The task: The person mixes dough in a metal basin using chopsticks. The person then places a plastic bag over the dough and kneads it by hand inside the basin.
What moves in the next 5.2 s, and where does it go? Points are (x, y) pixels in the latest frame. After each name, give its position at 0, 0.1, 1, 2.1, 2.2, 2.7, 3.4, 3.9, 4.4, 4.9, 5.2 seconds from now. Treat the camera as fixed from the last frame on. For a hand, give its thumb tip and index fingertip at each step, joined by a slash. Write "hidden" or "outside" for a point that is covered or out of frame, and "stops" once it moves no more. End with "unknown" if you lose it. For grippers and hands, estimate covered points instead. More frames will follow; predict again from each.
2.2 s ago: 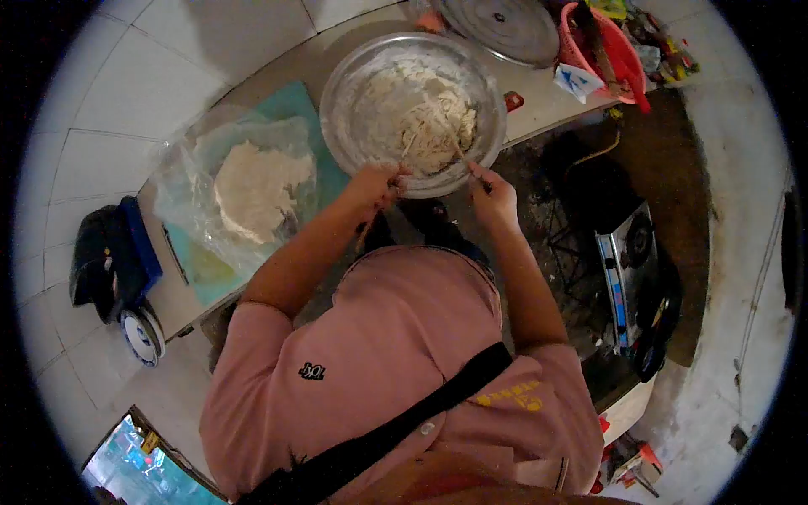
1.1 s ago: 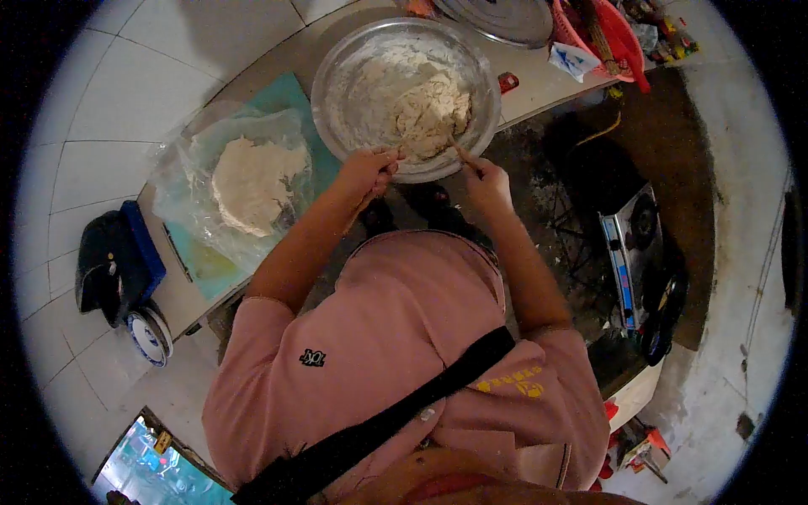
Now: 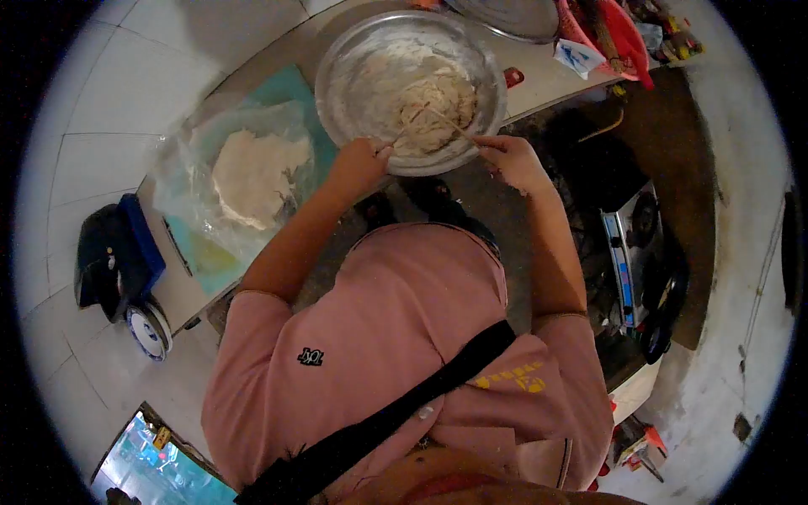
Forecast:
wooden chopstick: (396, 135) (394, 145) hidden hidden hidden (386, 169) (392, 141) (384, 166) (391, 165) (388, 169) (406, 153)
wooden chopstick: (460, 129) (476, 135) (468, 137) (486, 145) (492, 147) (467, 160) (464, 135) (482, 131) (458, 153) (458, 150) (412, 158)
left hand: (388, 151)/(386, 154) (387, 158)/(384, 158) (407, 139)/(396, 141) (406, 139)/(400, 138) (409, 140)/(405, 135) (405, 134)/(417, 139) (397, 138)/(400, 135) (394, 141)/(396, 137) (394, 156)/(400, 158) (389, 144)/(399, 144) (406, 130)/(425, 135)
right hand: (487, 148)/(481, 142) (492, 145)/(487, 140) (490, 166)/(485, 156) (509, 178)/(512, 170) (516, 177)/(518, 169) (475, 178)/(476, 170) (477, 158)/(475, 150) (501, 149)/(501, 138) (468, 167)/(469, 155) (462, 168)/(459, 145) (423, 173)/(418, 152)

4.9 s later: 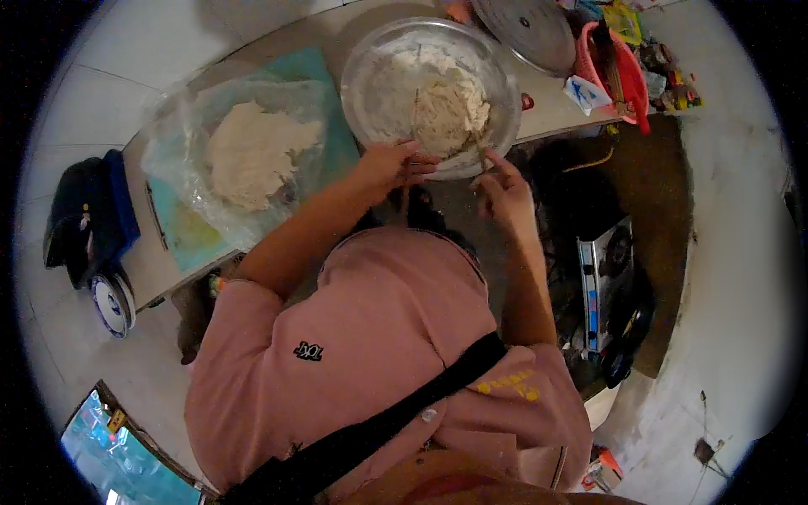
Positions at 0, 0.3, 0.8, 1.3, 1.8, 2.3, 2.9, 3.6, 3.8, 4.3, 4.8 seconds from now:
wooden chopstick: (409, 167) (436, 154) (419, 128) (389, 125) hidden hidden hidden hidden hidden hidden hidden
wooden chopstick: (482, 160) (441, 160) (423, 125) (393, 126) hidden hidden hidden hidden hidden hidden hidden
left hand: (416, 143)/(422, 145) (439, 132)/(453, 141) (374, 146)/(381, 138) (196, 163)/(202, 163) (310, 121)/(316, 121) (404, 142)/(393, 143) (318, 345)/(328, 337) (239, 377)/(234, 371) (192, 360)/(187, 356) (102, 351)/(94, 361) (69, 347)/(68, 348)
right hand: (485, 178)/(483, 157) (448, 177)/(444, 155) (406, 169)/(407, 165) (390, 163)/(380, 143) (398, 171)/(389, 151) (508, 144)/(499, 134) (439, 173)/(429, 162) (320, 439)/(317, 439) (318, 329)/(316, 303) (263, 157)/(278, 142) (143, 203)/(155, 193)

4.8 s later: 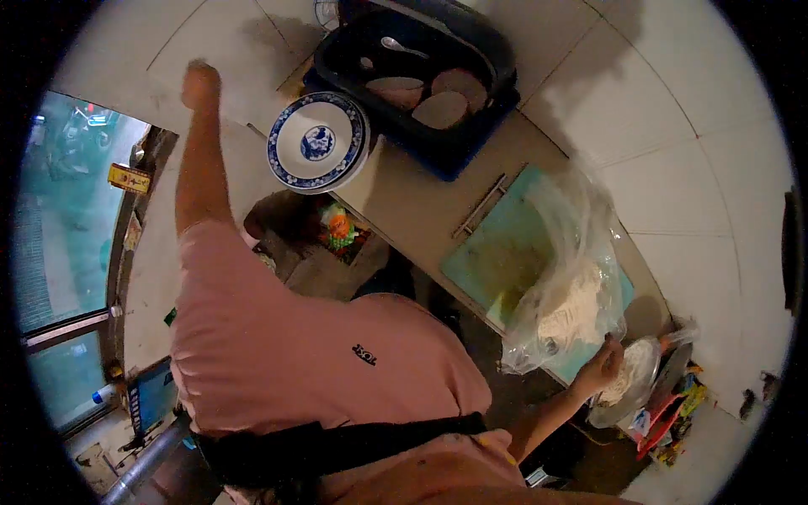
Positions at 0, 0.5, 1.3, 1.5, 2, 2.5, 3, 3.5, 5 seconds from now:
large clear plastic bag: hidden (535, 80) (622, 421) (632, 402) (667, 375) (661, 382) (650, 384) (664, 393) (661, 419)
small crumpled clear plastic bag: hidden hidden hidden hidden hidden hidden (655, 293) (644, 294) (655, 325)
left hand: (205, 70)/(201, 67) outside (606, 424)/(618, 396) (640, 374)/(644, 355) (686, 315)/(683, 303) (661, 321)/(670, 310) (664, 306)/(665, 298) (661, 287)/(661, 282) (638, 398)/(652, 387)
right hand: (612, 344)/(610, 339) (565, 336)/(584, 322) (619, 442)/(615, 436) (631, 431)/(629, 423) (663, 418)/(664, 409) (675, 420)/(675, 408) (665, 419)/(667, 409) (666, 445)/(673, 435) (646, 457)/(649, 450)

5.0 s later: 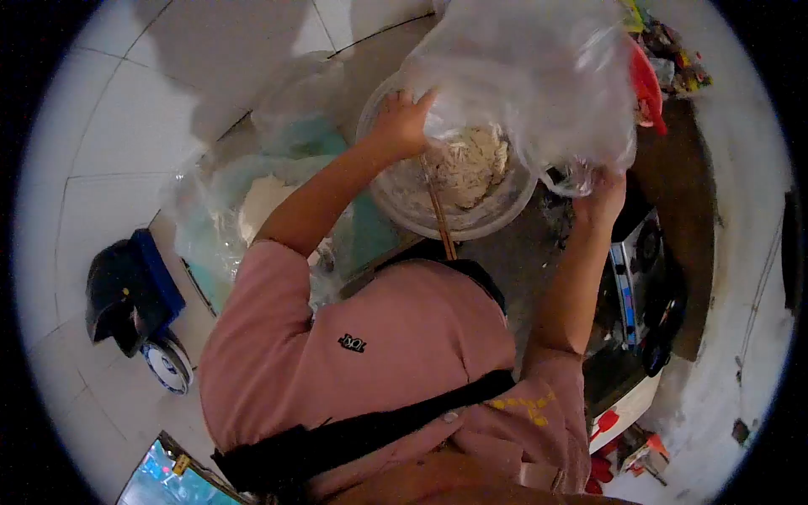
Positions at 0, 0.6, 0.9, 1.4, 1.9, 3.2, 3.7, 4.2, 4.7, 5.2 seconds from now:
large clear plastic bag: (537, 82) (617, 217) (611, 262) (500, 241) (542, 249) (467, 239) (479, 301) (563, 261) (647, 233) (614, 157)
small crumpled clear plastic bag: (300, 101) (300, 101) (354, 64) (275, 110) (353, 49) (496, 115) (452, 160) (363, 48) (335, 69) (386, 88)
left hand: (443, 134)/(438, 96) (420, 123)/(437, 99) (349, 50)/(350, 48) (363, 111)/(361, 79) (282, 30)/(297, 23) (456, 147)/(471, 91) (418, 137)/(444, 114) (326, 51)/(329, 38) (325, 79)/(330, 69) (398, 57)/(394, 43)
right hand: (609, 151)/(604, 132) (654, 249)/(659, 227) (649, 248)/(665, 225) (526, 199)/(529, 166) (577, 204)/(574, 171) (476, 141)/(487, 108) (450, 201)/(452, 169) (586, 206)/(566, 148) (699, 221)/(695, 196) (684, 211)/(683, 189)

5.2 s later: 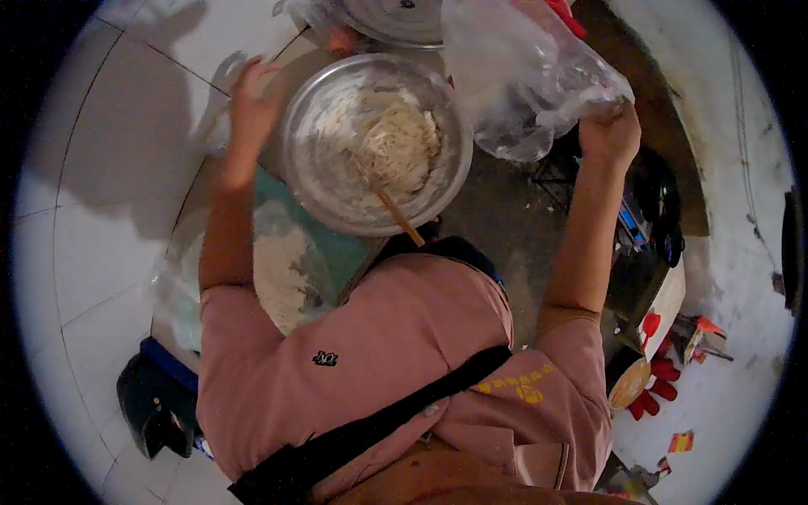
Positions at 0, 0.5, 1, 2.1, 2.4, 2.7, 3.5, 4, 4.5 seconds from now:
large clear plastic bag: (530, 76) (483, 95) (460, 89) (481, 101) (491, 112) (507, 147) (535, 203) (504, 187) (525, 194)
left hand: (285, 83)/(276, 72) (470, 60)/(459, 58) (349, 36)/(354, 38) (369, 70)/(381, 64) (432, 76)/(446, 76) (469, 53)/(469, 33) (550, 125)/(553, 126) (520, 81)/(533, 90) (541, 93)/(544, 86)
right hand: (625, 96)/(614, 75) (510, 100)/(548, 68) (558, 96)/(562, 87) (576, 128)/(579, 112) (531, 103)/(535, 76) (550, 102)/(554, 86) (571, 115)/(570, 103) (553, 119)/(553, 103) (567, 156)/(578, 131)

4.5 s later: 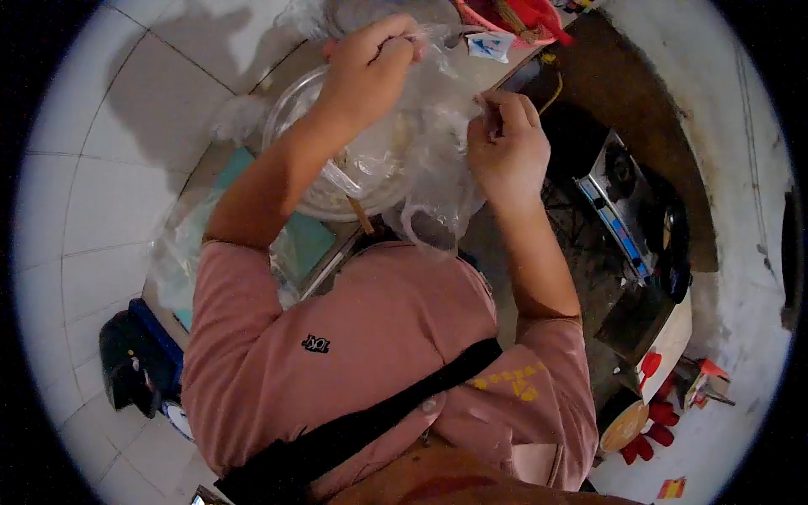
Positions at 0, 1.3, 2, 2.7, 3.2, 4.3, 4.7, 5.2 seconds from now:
large clear plastic bag: (423, 151) (410, 211) (441, 167) (452, 197) (441, 168) (344, 156) (359, 74) (335, 130)
left hand: (412, 48)/(424, 45) (467, 103)/(457, 106) (458, 227)/(453, 221) (451, 131)/(457, 103) (453, 213)/(450, 211) (266, 67)/(269, 54) (255, 105)/(251, 97) (308, 109)/(300, 89)
right hand: (480, 118)/(488, 91) (476, 151)/(496, 123) (524, 140)/(525, 129) (533, 149)/(531, 131) (480, 205)/(480, 195) (444, 91)/(431, 69) (405, 126)/(369, 99) (343, 184)/(339, 170)

